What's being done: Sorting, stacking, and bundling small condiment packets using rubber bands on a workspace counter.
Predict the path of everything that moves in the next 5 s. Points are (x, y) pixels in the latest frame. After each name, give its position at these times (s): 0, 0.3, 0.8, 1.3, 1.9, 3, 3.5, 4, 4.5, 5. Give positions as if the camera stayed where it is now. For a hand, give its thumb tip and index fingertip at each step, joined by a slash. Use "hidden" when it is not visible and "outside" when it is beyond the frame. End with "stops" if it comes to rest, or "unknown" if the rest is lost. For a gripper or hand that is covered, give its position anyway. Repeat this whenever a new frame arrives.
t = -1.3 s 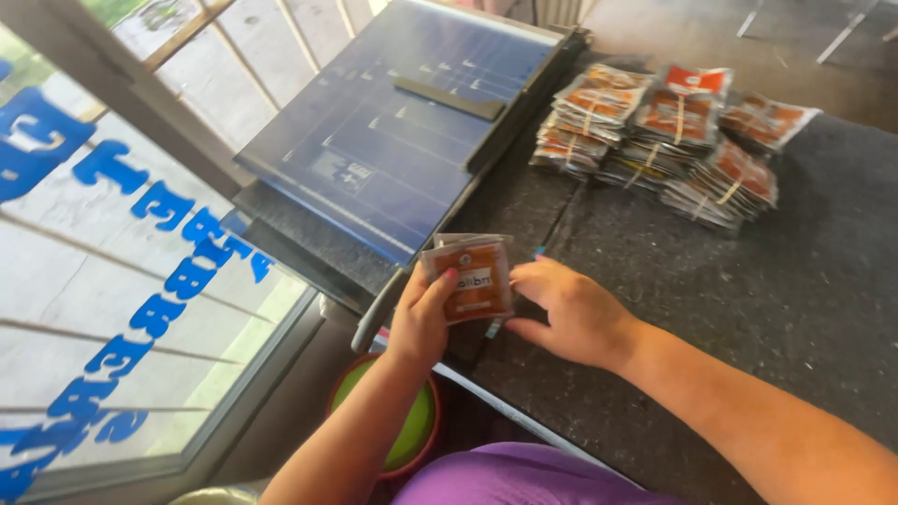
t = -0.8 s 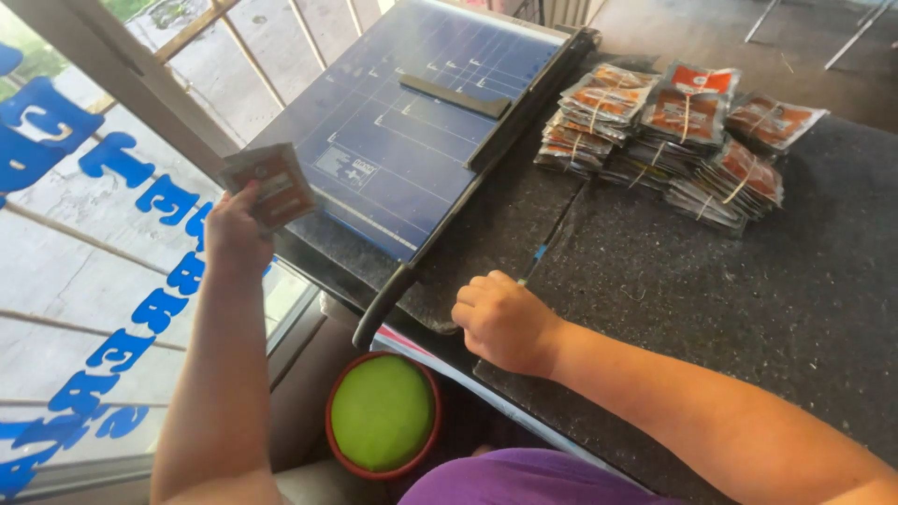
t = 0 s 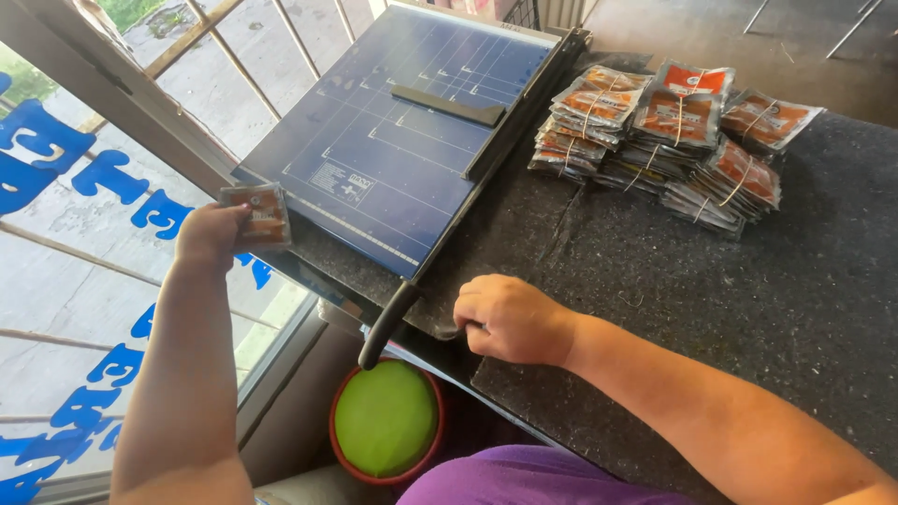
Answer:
small stack of orange condiment packets: (258, 217) (267, 201) (256, 237) (257, 251) (523, 290) (696, 307) (700, 306) (703, 295) (767, 265) (768, 259)
left hand: (248, 207)/(235, 206) (262, 198)/(263, 204) (253, 227)/(250, 223) (247, 243)/(244, 242) (513, 263)/(519, 252) (553, 272)/(542, 265) (493, 394)/(509, 338) (569, 368)/(576, 338) (736, 290)/(730, 263) (744, 294)/(756, 269)
right hand: (469, 328)/(470, 329) (468, 330)/(471, 331) (482, 352)/(484, 353) (498, 388)/(499, 343) (557, 367)/(553, 314) (709, 317)/(713, 309) (705, 319)/(708, 311) (709, 311)/(714, 291) (771, 268)/(769, 266) (756, 303)/(771, 266)

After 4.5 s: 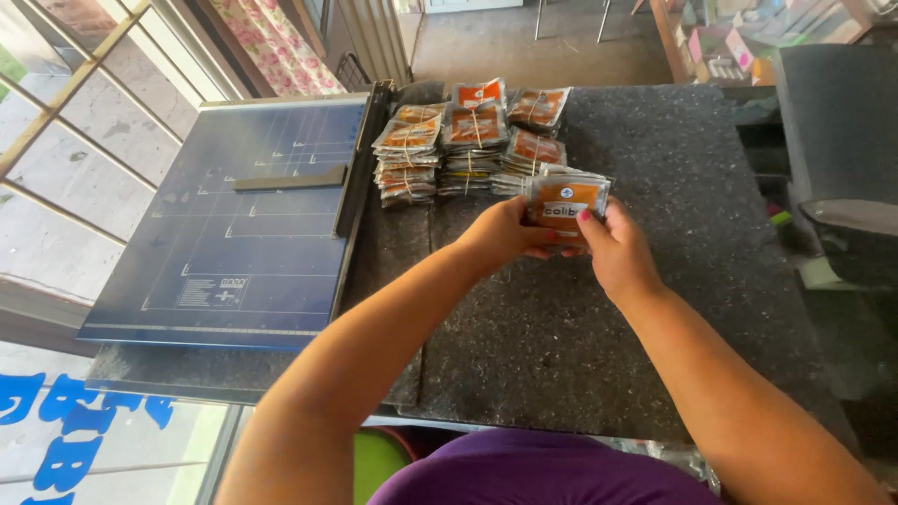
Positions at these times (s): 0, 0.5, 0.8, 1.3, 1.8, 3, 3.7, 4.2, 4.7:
small stack of orange condiment packets: (567, 208) (570, 203) (577, 206) (650, 151) (596, 125) (584, 122) stops
left hand: (560, 235)/(551, 216) (570, 235)/(571, 214) (565, 227)/(564, 219) (567, 234)/(566, 231) (557, 242)/(559, 232) (555, 230)/(555, 216) (555, 226)/(558, 217) (558, 233)/(561, 224) (543, 233)/(548, 224)
right hand: (567, 209)/(569, 208) (578, 238)/(576, 207) (576, 242)/(583, 208) (662, 150)/(659, 139) (619, 116)/(629, 118) (567, 178)/(565, 162) (601, 178)/(617, 149) unknown

